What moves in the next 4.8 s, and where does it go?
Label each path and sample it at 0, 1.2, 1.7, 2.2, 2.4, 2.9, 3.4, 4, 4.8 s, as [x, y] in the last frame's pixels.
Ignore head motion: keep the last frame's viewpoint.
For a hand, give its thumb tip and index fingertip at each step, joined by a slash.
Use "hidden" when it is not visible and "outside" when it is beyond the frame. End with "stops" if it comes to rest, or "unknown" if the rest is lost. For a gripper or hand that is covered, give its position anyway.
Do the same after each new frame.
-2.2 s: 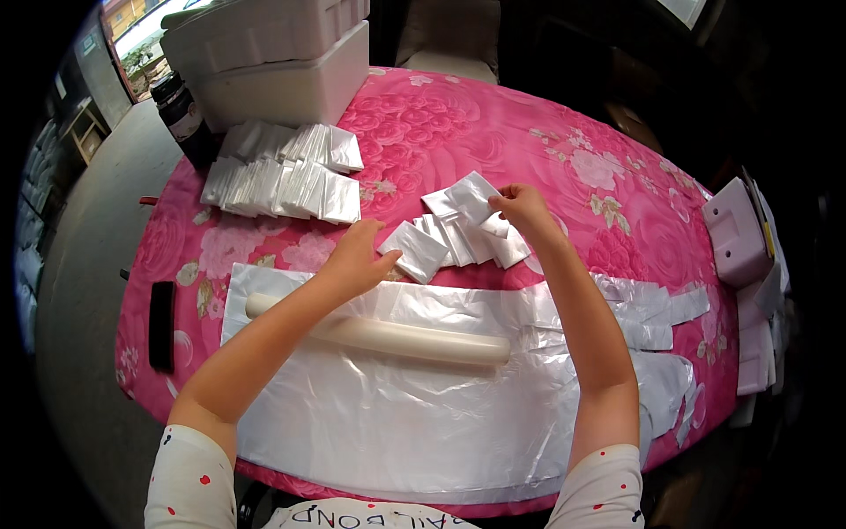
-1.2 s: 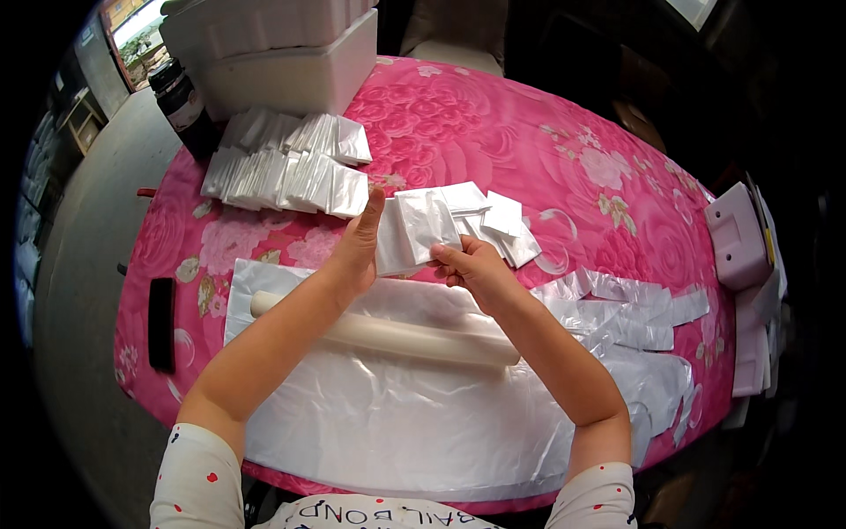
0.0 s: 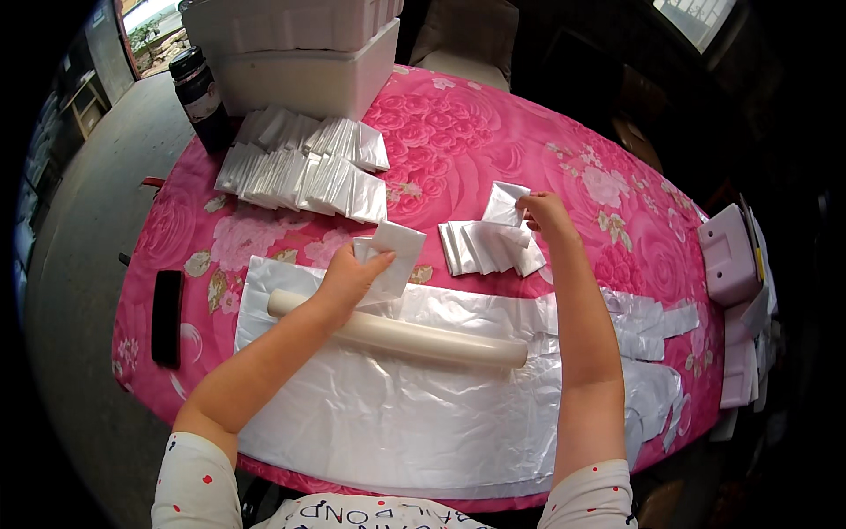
stack of folded white plastic bags: [390, 261] [460, 244] [465, 250] [456, 266] [459, 269] [455, 250] [468, 257] [405, 377] [422, 436]
left hand: [395, 255]/[391, 247] [443, 207]/[443, 233] [450, 230]/[449, 236] [438, 253]/[435, 244] [438, 254]/[434, 244] [435, 253]/[432, 245] [422, 242]/[421, 245] [415, 418]/[406, 385] [351, 423]/[344, 405]
right hand: [516, 204]/[520, 207] [476, 233]/[477, 224] [494, 223]/[494, 211] [481, 288]/[492, 269] [487, 289]/[496, 266] [471, 247]/[483, 248] [484, 260]/[480, 245] [419, 412]/[429, 385] [426, 452]/[430, 437]

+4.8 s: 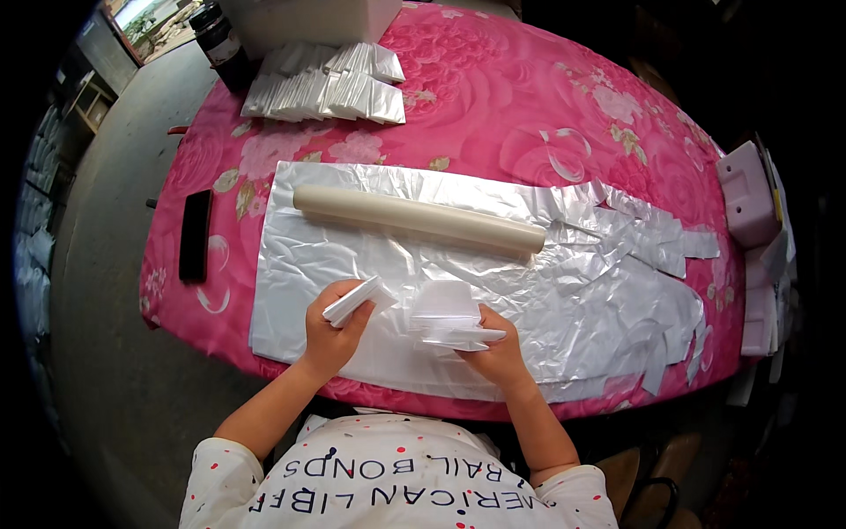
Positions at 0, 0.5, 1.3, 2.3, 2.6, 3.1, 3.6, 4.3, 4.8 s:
stack of folded white plastic bags: [443, 321] [421, 345] [431, 350] [418, 334] [422, 320] [428, 342] [436, 118] [399, 64] [394, 60]
left hand: [371, 304]/[365, 288] [381, 335]/[388, 310] [439, 371]/[426, 307] [416, 345]/[426, 281] [422, 352]/[414, 260] [408, 360]/[415, 325] [439, 181]/[431, 147] [424, 129]/[408, 96] [377, 131]/[389, 121]
right hand: [448, 344]/[452, 326] [436, 364]/[434, 349] [413, 366]/[438, 301] [429, 356]/[423, 302] [444, 345]/[443, 307] [441, 352]/[436, 323] [464, 152]/[458, 124] [433, 72]/[427, 65] [410, 92]/[416, 85]

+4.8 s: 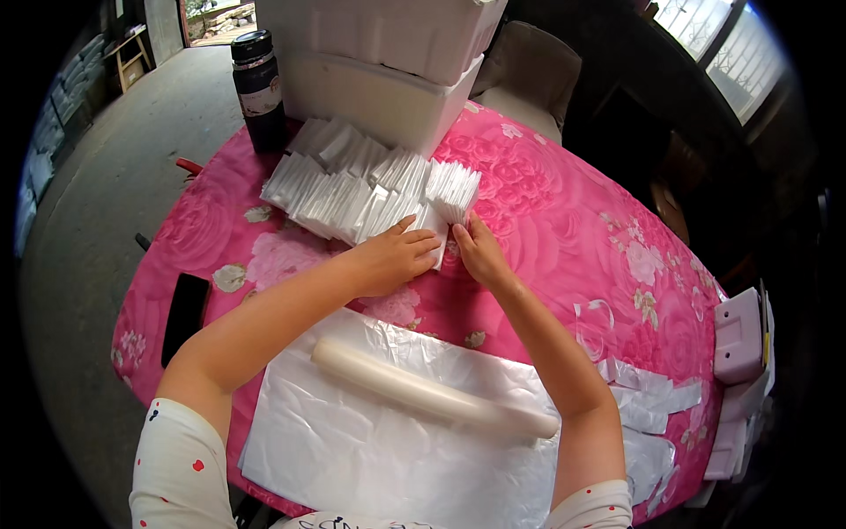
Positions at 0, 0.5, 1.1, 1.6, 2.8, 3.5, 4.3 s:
cream plastic tube roller: [431, 397] [432, 397] [453, 472] [452, 475] [484, 478] [483, 482] [487, 495]
flat translucent plastic bag with handles: [443, 443] [443, 443] [443, 443] [443, 443] [467, 405] [462, 398] [471, 464]
left hand: [414, 271]/[429, 262] [377, 418]/[396, 404] [385, 490]/[393, 465] [380, 489]/[388, 467] [490, 521]/[506, 487] [492, 520]/[507, 489] outside/[516, 500]
right hand: [455, 226]/[461, 212] [499, 356]/[506, 333] [439, 513]/[483, 473] [427, 513]/[476, 479] [622, 447]/[630, 433] [626, 447]/[634, 436] [505, 522]/[511, 518]

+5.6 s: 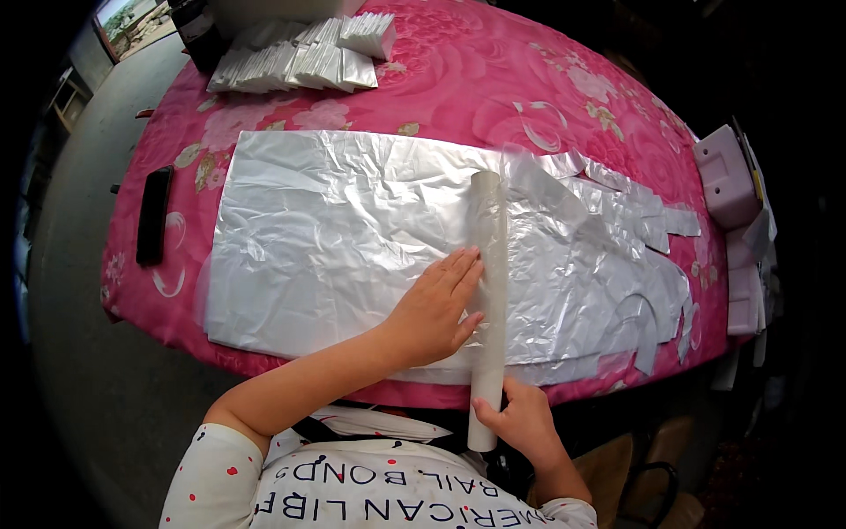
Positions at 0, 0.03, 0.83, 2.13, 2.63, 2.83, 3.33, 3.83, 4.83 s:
cream plastic tube roller: [489, 307] [489, 307] [485, 310] [485, 310] [485, 310] [485, 310] [482, 312] [470, 313] [355, 291]
flat translucent plastic bag with handles: [430, 249] [430, 249] [421, 249] [417, 254] [416, 252] [421, 252] [401, 250] [393, 247] [311, 242]
left hand: [474, 315]/[478, 261] [473, 317]/[476, 263] [464, 326]/[466, 267] [390, 281]/[371, 221] [385, 280]/[361, 220] [384, 279]/[363, 218] [458, 293]/[460, 239] [423, 308]/[439, 274] [278, 356]/[271, 315]
right hand: [473, 401]/[490, 391] [473, 402]/[489, 392] [523, 166]/[510, 156] [507, 196]/[520, 167] [592, 181]/[597, 176] [642, 208]/[645, 211] [480, 337]/[490, 274] [447, 334]/[457, 267] [334, 326]/[341, 278]

